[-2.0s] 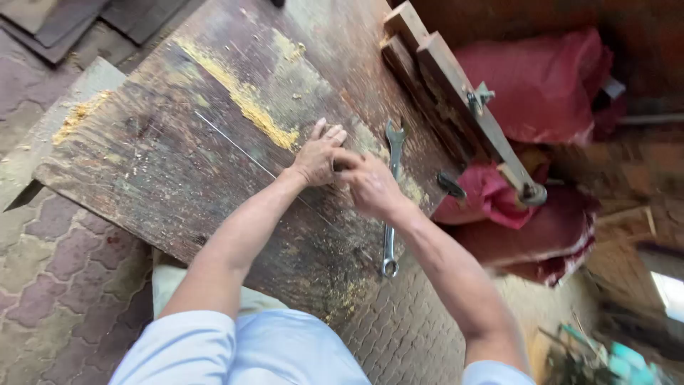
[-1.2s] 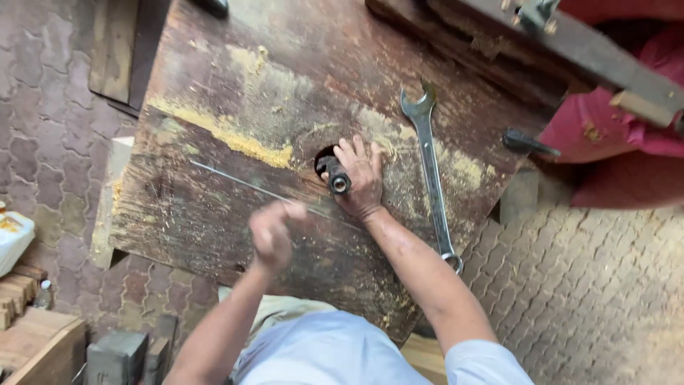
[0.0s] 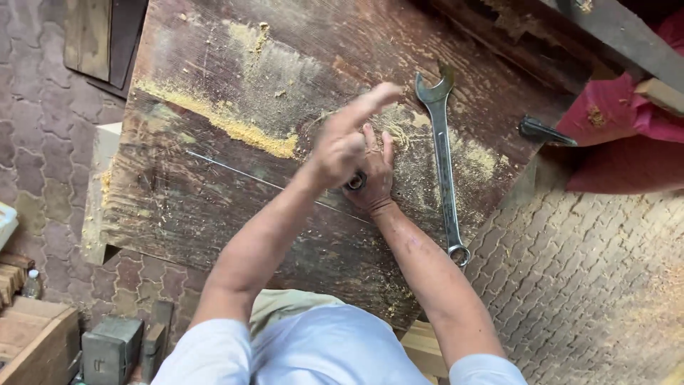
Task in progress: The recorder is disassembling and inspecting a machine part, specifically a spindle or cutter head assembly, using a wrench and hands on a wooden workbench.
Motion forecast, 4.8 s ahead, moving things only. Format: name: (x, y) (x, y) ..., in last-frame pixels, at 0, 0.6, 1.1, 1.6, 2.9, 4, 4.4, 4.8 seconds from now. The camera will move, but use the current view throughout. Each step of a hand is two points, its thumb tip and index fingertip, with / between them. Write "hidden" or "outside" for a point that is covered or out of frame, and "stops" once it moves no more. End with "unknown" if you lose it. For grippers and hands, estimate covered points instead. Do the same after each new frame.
dark steel spindle nut: (355, 181) hidden hidden (355, 183) (354, 181) (350, 169) stops
left hand: (363, 141)/(386, 93) (349, 179)/(382, 114) (349, 187)/(377, 127) (357, 194)/(384, 125) (324, 167)/(354, 116) (362, 218)/(361, 198) (358, 201)/(351, 178) (367, 198)/(356, 174)

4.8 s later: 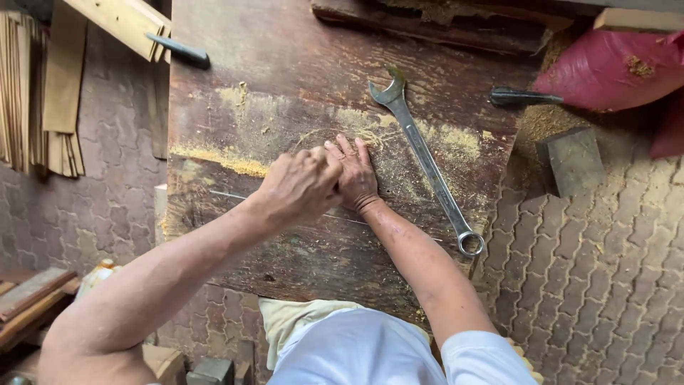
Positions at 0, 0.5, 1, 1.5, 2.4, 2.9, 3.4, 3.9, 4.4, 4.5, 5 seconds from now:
dark steel spindle nut: (325, 169) (328, 171) (327, 172) (318, 147) (305, 110) stops
set of black spacer rings: (317, 170) (317, 170) (317, 170) (317, 170) (317, 170) (330, 136) (342, 104) (327, 98) stops
left hand: (332, 190)/(322, 172) (324, 190)/(312, 177) (336, 183)/(325, 170) (326, 196)/(322, 171) (328, 194)/(305, 163) (315, 181)/(319, 175) (324, 92)/(324, 87) (287, 237)/(285, 240) (266, 284)/(261, 280) (265, 280)/(258, 273) (275, 250)/(265, 257)
right hand: (320, 171)/(327, 152) (321, 177)/(326, 148) (311, 185)/(324, 150) (319, 176)/(323, 149) (318, 174)/(323, 156) (293, 191)/(300, 167) (338, 113)/(342, 91) (310, 190)/(326, 166) (327, 185)/(330, 169) (327, 185)/(328, 166) (322, 184)/(322, 165)

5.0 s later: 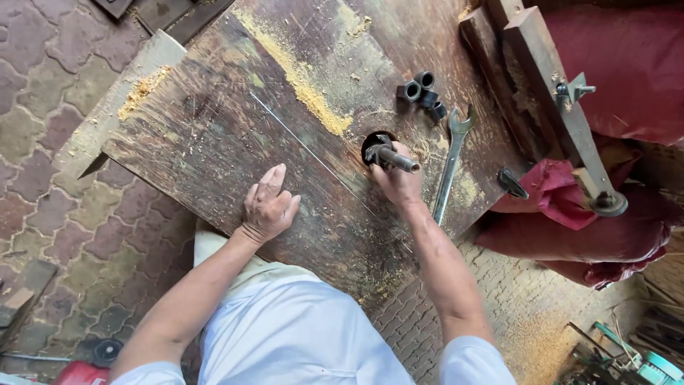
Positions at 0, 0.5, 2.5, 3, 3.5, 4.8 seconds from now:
dark winged cutter head: (378, 152) (382, 153) hidden hidden hidden outside
left hand: (297, 198)/(284, 200) (368, 171)/(361, 167) (135, 350)/(121, 332) unknown

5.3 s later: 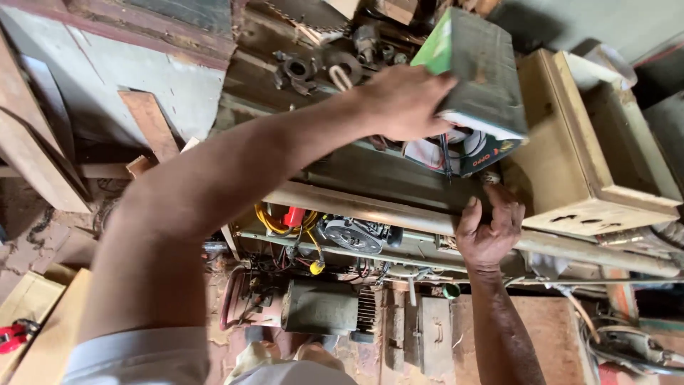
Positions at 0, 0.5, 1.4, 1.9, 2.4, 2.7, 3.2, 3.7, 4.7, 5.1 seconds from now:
green LED bulb box: (470, 96) (502, 110) (486, 110) stops
left hand: (447, 126)/(438, 88) (456, 132)/(447, 104) (355, 124)/(356, 126) (400, 241)/(393, 214) (413, 237)/(395, 205) (396, 218)/(387, 197) (413, 227)/(391, 196) (417, 222)/(390, 195) (414, 214)/(385, 190) (411, 210)/(385, 184)
right hand: (474, 196)/(487, 183) (480, 202)/(501, 188) (481, 206)/(491, 196) (478, 203)/(497, 190) outside outside outside outside outside outside

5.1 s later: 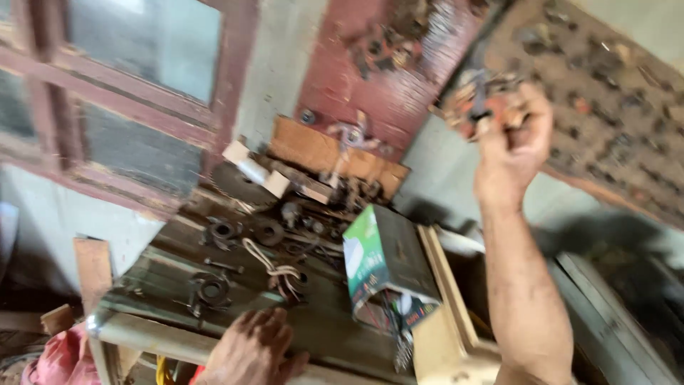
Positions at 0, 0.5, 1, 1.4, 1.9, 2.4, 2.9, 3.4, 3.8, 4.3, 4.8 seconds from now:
bundle of cutter blades tied with cord: (483, 107) outside outside hidden hidden hidden outside hidden hidden hidden hidden
left hand: (304, 358)/(284, 329) (304, 367)/(286, 342) outside outside unknown
right hand: (483, 119)/(525, 91) outside outside unknown

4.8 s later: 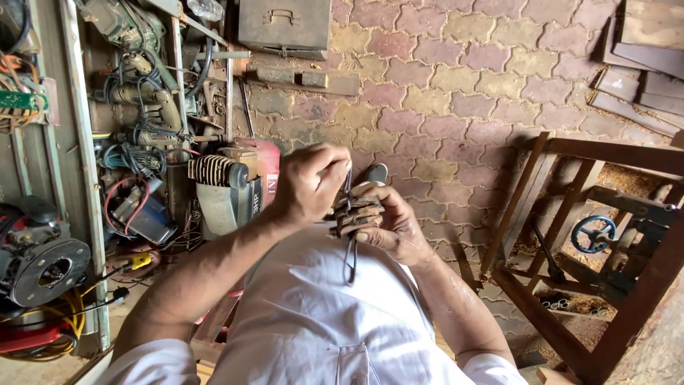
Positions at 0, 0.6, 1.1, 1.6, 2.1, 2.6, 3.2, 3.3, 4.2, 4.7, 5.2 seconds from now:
bundle of cutter blades tied with cord: (357, 215) (345, 218) (346, 218) (349, 221) (340, 226) (342, 227) (334, 224) (334, 222) (459, 197) (650, 194) outside
left hand: (346, 159)/(345, 161) (331, 170)/(333, 172) (308, 169)/(308, 170) (325, 215)/(325, 218) (324, 204)/(307, 206) (323, 212)/(312, 216) (318, 219)/(311, 217) (318, 217)/(303, 215) (463, 232)/(461, 204) (662, 206)/(666, 193) outside
right hand: (362, 234)/(362, 197) (352, 236)/(348, 204) (345, 238)/(348, 210) (342, 238)/(341, 208) (340, 245)/(336, 217) (342, 245)/(336, 218) (340, 234)/(334, 213) (339, 235)/(334, 212) (451, 204)/(464, 184) (592, 200)/outside outside

